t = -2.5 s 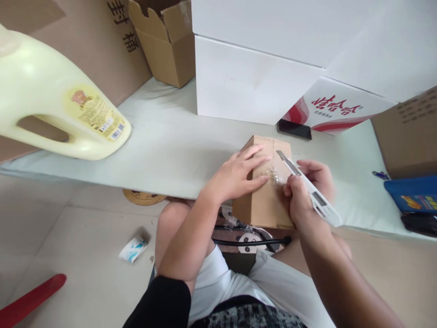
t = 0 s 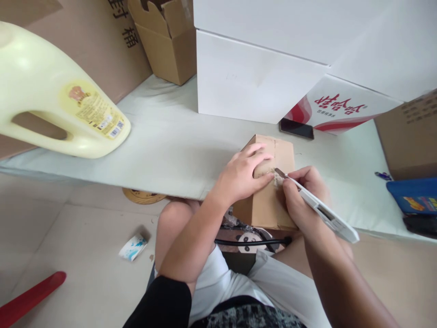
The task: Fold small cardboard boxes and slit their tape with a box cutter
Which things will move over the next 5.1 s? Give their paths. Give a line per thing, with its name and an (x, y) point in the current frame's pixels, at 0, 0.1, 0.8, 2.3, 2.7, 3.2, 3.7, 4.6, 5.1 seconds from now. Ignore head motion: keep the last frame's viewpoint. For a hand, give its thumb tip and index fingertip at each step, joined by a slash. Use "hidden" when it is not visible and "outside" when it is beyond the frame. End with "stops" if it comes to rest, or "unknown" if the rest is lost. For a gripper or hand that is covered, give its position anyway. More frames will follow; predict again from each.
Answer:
white box cutter: (319, 207) (319, 207) (319, 209) (324, 217) (325, 217) (339, 222) (387, 215) (302, 187) hidden
left hand: (274, 174)/(273, 160) (274, 175)/(273, 161) (275, 175)/(273, 161) (275, 175)/(273, 161) (275, 175)/(273, 160) (273, 174)/(271, 160) (272, 173)/(271, 160) (265, 174)/(275, 176) (247, 166)/(247, 157)
right hand: (284, 181)/(290, 181) (283, 182)/(289, 181) (284, 185)/(289, 184) (287, 190)/(290, 191) (288, 191)/(292, 192) (289, 196)/(294, 199) (340, 198)/(347, 199) (299, 191)/(299, 181) (291, 191)/(289, 189)

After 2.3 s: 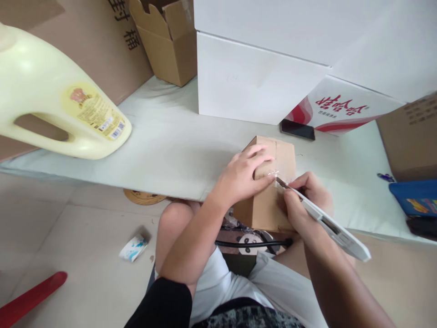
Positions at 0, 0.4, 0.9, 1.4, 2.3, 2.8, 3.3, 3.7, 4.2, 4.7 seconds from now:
small taped cardboard box: (268, 185) (268, 185) (268, 185) (270, 185) (270, 186) (268, 177) (286, 161) (288, 161) (293, 166) (296, 187)
white box cutter: (325, 220) (326, 220) (341, 225) (390, 218) (304, 189) hidden hidden hidden hidden hidden
left hand: (275, 177)/(273, 162) (275, 177)/(273, 162) (273, 176)/(272, 161) (272, 175)/(272, 161) (266, 176)/(275, 178) (247, 168)/(247, 159) (235, 152)/(231, 143) (236, 154)/(234, 145) (245, 168)/(249, 144) (246, 154)/(246, 138)
right hand: (288, 192)/(291, 193) (289, 193)/(293, 194) (290, 198)/(294, 201) (341, 201)/(349, 202) (300, 192)/(300, 183) (292, 193)/(290, 190) (335, 197)/(301, 180) (339, 201)/(312, 174) (352, 196)/(333, 187) (356, 210)/(348, 209)

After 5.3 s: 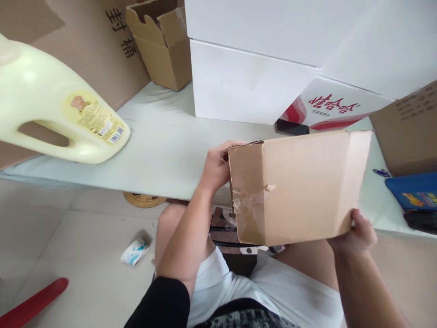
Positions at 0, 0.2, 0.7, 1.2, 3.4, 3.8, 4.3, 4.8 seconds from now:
small taped cardboard box: (295, 189) (295, 194) (291, 213) (296, 206) (255, 155) (254, 158) (276, 186) (280, 178)
left hand: (245, 155)/(250, 148) (250, 155)/(251, 150) (260, 169)/(263, 163) (256, 160)/(257, 157) (229, 134)/(231, 143) (234, 143)/(237, 145) (249, 147)/(256, 151) (248, 148)/(245, 146)
right hand: (349, 209)/(337, 203) (363, 207)/(335, 206) (355, 212)/(353, 210) (394, 196)/(376, 189) unknown

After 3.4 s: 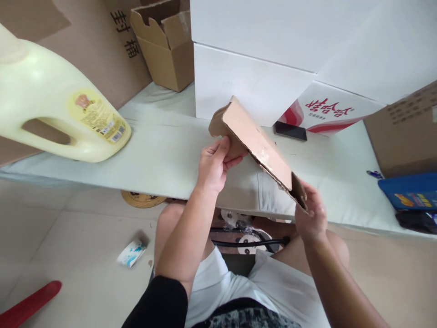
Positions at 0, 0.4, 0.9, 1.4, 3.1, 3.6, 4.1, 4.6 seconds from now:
small taped cardboard box: (258, 153) (259, 156) (276, 185) (280, 178) (403, 190) (394, 180) (395, 146) (375, 137)
left hand: (232, 134)/(233, 143) (237, 143)/(239, 145) (251, 147)/(257, 151) (250, 148)/(246, 146) (244, 147)/(246, 151) (257, 151)/(260, 154) (265, 152)/(269, 157) (269, 155)/(270, 160)

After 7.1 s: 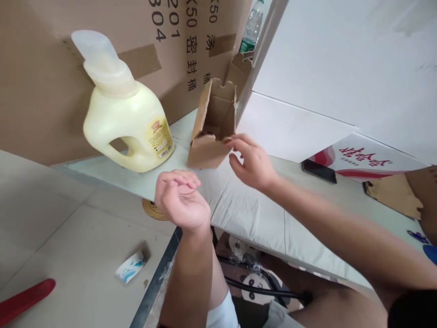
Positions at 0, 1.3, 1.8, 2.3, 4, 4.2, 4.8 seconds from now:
small cardboard box with notched flaps: (214, 125) (297, 210) (304, 225) (308, 224) (316, 214) (307, 215) (302, 214)
left hand: (174, 178)/(187, 189) (274, 199)/(277, 201) (276, 188)/(280, 175) (273, 190)/(280, 177) (302, 191)/(283, 175) (296, 188)/(278, 163) (279, 185)/(280, 172)
right hand: (232, 154)/(221, 151) (332, 271)/(336, 281) (335, 286)/(341, 303) (344, 274)/(338, 266) (363, 261)/(376, 233) unknown

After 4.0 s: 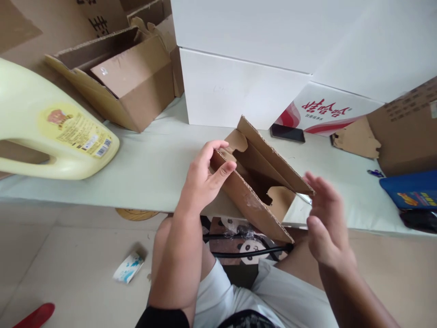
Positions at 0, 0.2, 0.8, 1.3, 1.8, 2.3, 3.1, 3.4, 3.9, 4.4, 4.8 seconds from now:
left hand: (239, 162)/(230, 149) (238, 160)/(223, 137) (231, 160)/(232, 146) stops

